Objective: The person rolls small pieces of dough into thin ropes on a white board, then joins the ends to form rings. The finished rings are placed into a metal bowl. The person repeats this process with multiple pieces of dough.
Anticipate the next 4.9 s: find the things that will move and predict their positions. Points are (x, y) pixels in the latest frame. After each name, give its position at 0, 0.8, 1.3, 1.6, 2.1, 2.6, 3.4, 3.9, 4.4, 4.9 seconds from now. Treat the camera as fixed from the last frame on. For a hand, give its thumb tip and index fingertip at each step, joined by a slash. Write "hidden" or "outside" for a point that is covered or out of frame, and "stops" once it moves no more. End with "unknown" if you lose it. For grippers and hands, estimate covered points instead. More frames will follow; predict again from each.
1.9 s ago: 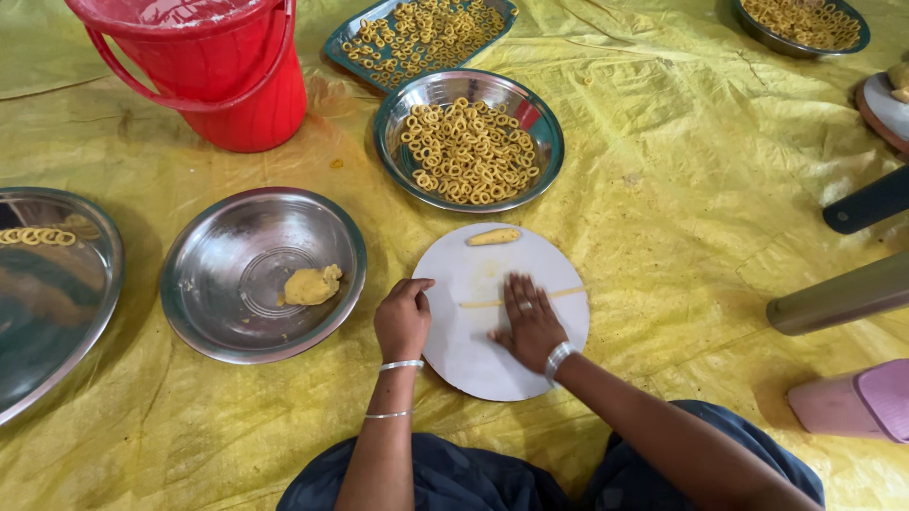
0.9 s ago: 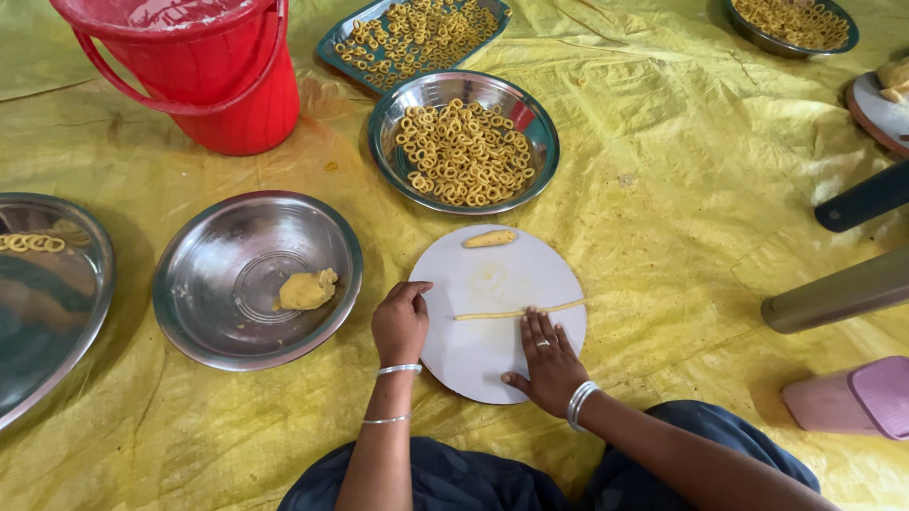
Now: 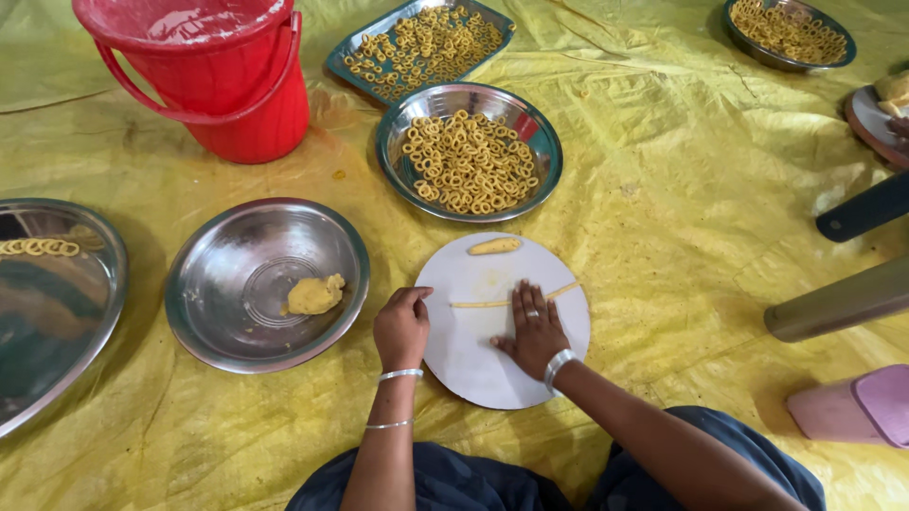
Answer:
thin yellow dough rope: (513, 301) (520, 315) (516, 311) (526, 321) (528, 326) (523, 348) (519, 313) (514, 339) (520, 327) (517, 321)
right hand: (493, 339)/(517, 289) (518, 372)/(533, 317) (512, 369)/(533, 312) (474, 320)/(493, 259) (451, 347)/(452, 285) (445, 394)/(441, 330) (423, 319)/(430, 262) (495, 310)/(520, 257) (480, 311)/(510, 259) (506, 272)/(545, 231)

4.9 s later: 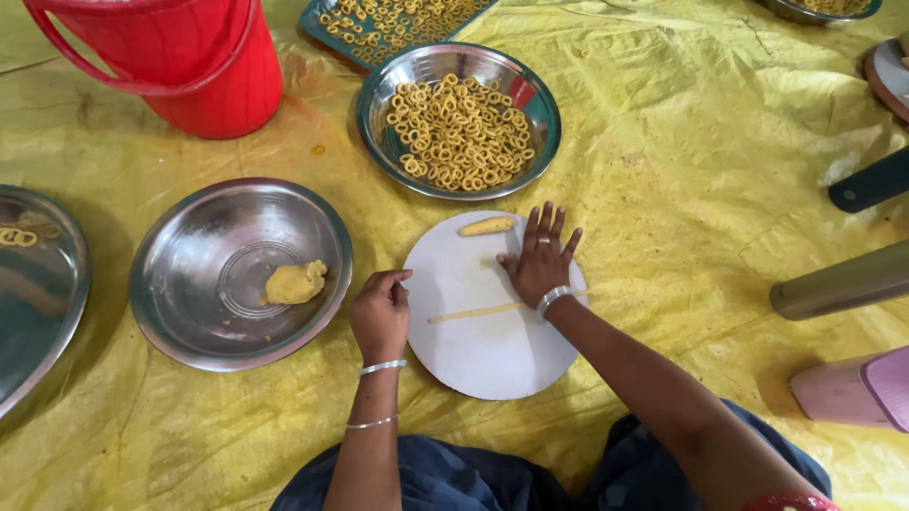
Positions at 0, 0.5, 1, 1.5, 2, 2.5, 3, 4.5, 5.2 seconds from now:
thin yellow dough rope: (508, 307) (502, 312) (504, 314) (508, 288) (508, 288) (508, 288) (507, 297) (504, 320) (538, 313)
left hand: (398, 283)/(407, 271) (396, 283)/(406, 272) (401, 281)/(409, 270) (396, 287)/(403, 275) (417, 321)/(414, 301) (436, 321)/(434, 310) (436, 316)/(436, 316) (443, 312)/(432, 290) (531, 317)/(505, 282)
right hand: (498, 255)/(539, 210) (506, 262)/(541, 220) (535, 278)/(566, 236) (599, 215)/(621, 212) (569, 311)/(578, 288) (552, 312)/(547, 303) (555, 308)/(536, 306) (525, 384)/(516, 351) (554, 325)/(550, 312)

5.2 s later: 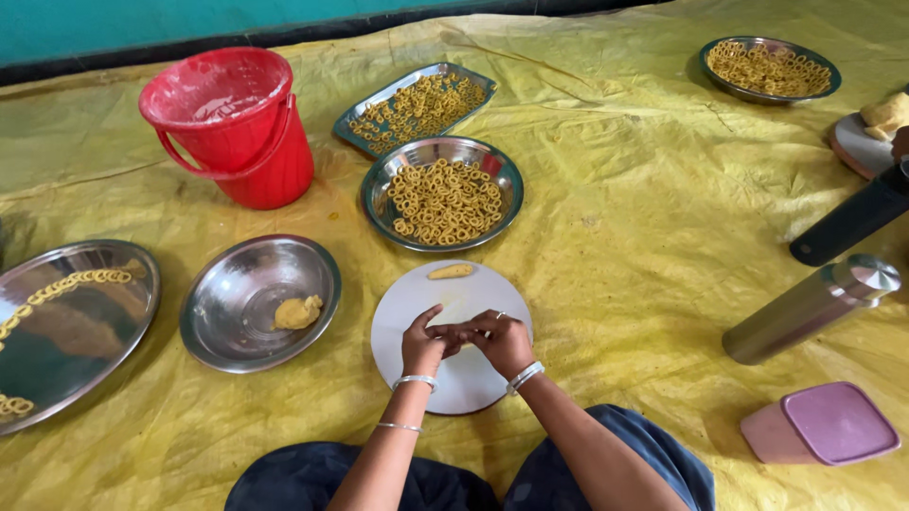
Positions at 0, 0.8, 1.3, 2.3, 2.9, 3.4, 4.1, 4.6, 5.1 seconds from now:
thin yellow dough rope: (467, 334) (459, 337) (455, 334) (447, 335) (447, 360) (451, 335) stops
left hand: (456, 335)/(441, 307) (440, 324)/(449, 323) (454, 335)/(455, 329) (438, 332)/(433, 317) (444, 355)/(430, 339) (424, 382)/(430, 352) (447, 349)/(455, 375) (443, 330)/(448, 330) (451, 334)/(440, 320)
right hand: (464, 337)/(460, 325) (473, 336)/(469, 322) (465, 338)/(465, 331) (457, 343)/(453, 329) (452, 359)/(440, 350) (453, 348)/(451, 342) (453, 341)/(452, 335) (464, 335)/(461, 332) (459, 336)/(460, 323)

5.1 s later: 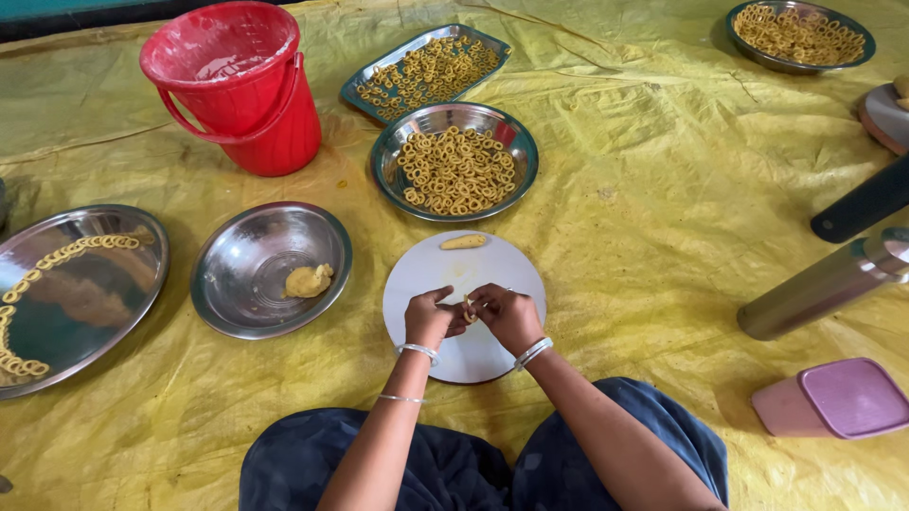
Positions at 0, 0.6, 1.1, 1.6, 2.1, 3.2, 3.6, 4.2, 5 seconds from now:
thin yellow dough rope: (469, 311) (465, 314) (466, 325) (473, 325) (479, 327) (467, 305) (463, 299) (469, 294) (466, 331)
left hand: (464, 304)/(453, 291) (460, 306)/(451, 290) (462, 316)/(449, 299) (446, 331)/(463, 312) (406, 208)/(410, 193) (463, 319)/(484, 327) (451, 295)/(459, 294) (465, 299)/(467, 295) (459, 321)/(443, 292)
right hand: (474, 306)/(474, 294) (469, 312)/(471, 298) (470, 327)/(456, 309) (472, 313)/(471, 307) (472, 318)/(470, 310) (476, 305)/(475, 291) (478, 303)/(479, 295) (477, 302)/(481, 287) (471, 328)/(461, 316)

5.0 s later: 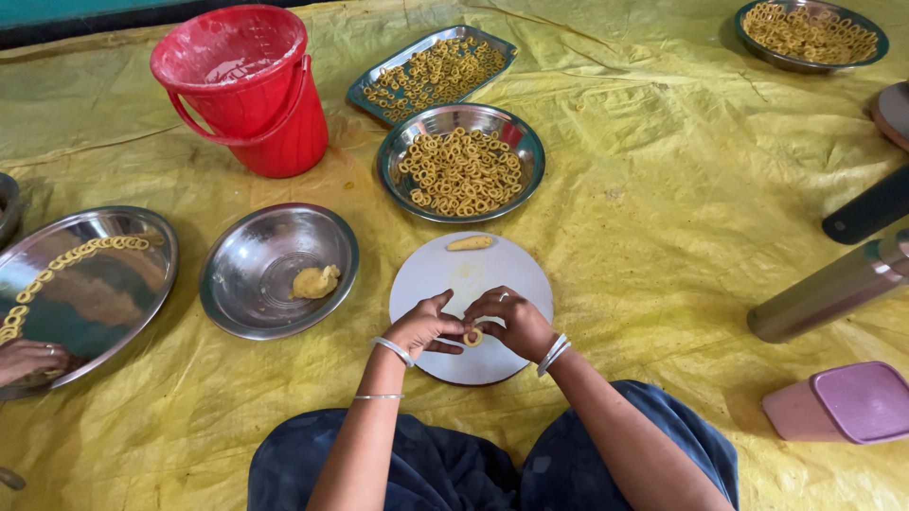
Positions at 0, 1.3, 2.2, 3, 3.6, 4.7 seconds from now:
thin yellow dough rope: (473, 335) (491, 300) (482, 309) (465, 319) (478, 318) hidden
left hand: (466, 325)/(450, 295) (477, 306)/(485, 308) (480, 304)/(482, 311) (467, 316)/(468, 323) (469, 315)/(473, 321) (433, 196)/(434, 202)
right hand: (479, 332)/(468, 320) (495, 296)/(497, 284) (489, 309)/(486, 300) (505, 297)/(502, 279) (480, 322)/(479, 311) (523, 299)/(510, 285)

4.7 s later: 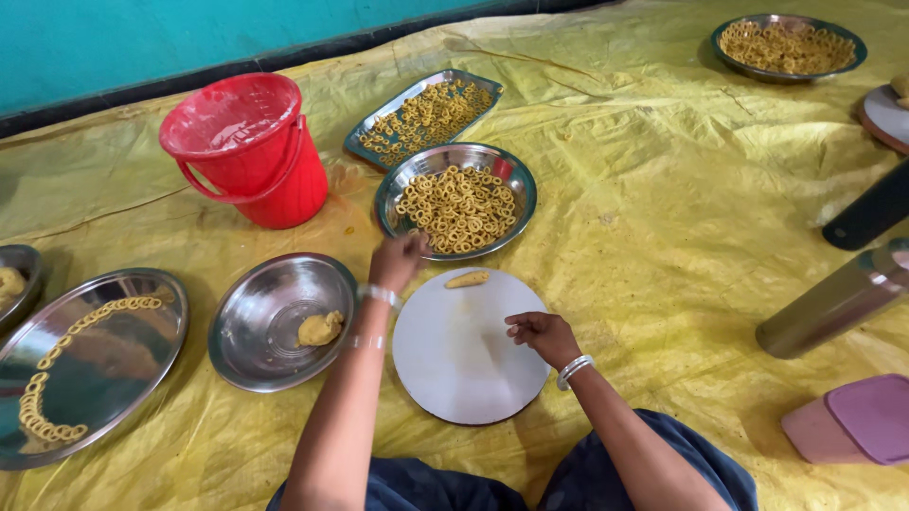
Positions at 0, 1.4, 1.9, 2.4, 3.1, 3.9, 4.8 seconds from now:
short thick dough log: (467, 280) hidden (417, 335) (420, 307) (435, 298) (417, 311) (438, 311)
left hand: (425, 240)/(426, 245) (403, 353)/(386, 317) (405, 357)/(392, 335) (397, 356)/(391, 332) (399, 345)/(384, 316) (397, 331)/(389, 300) (420, 340)/(423, 329)
right hand: (523, 334)/(508, 321) (404, 308)/(433, 272) (406, 388)/(430, 333) (408, 330)/(424, 277) (426, 302)/(454, 260) (418, 321)/(424, 281) (454, 320)/(447, 313)

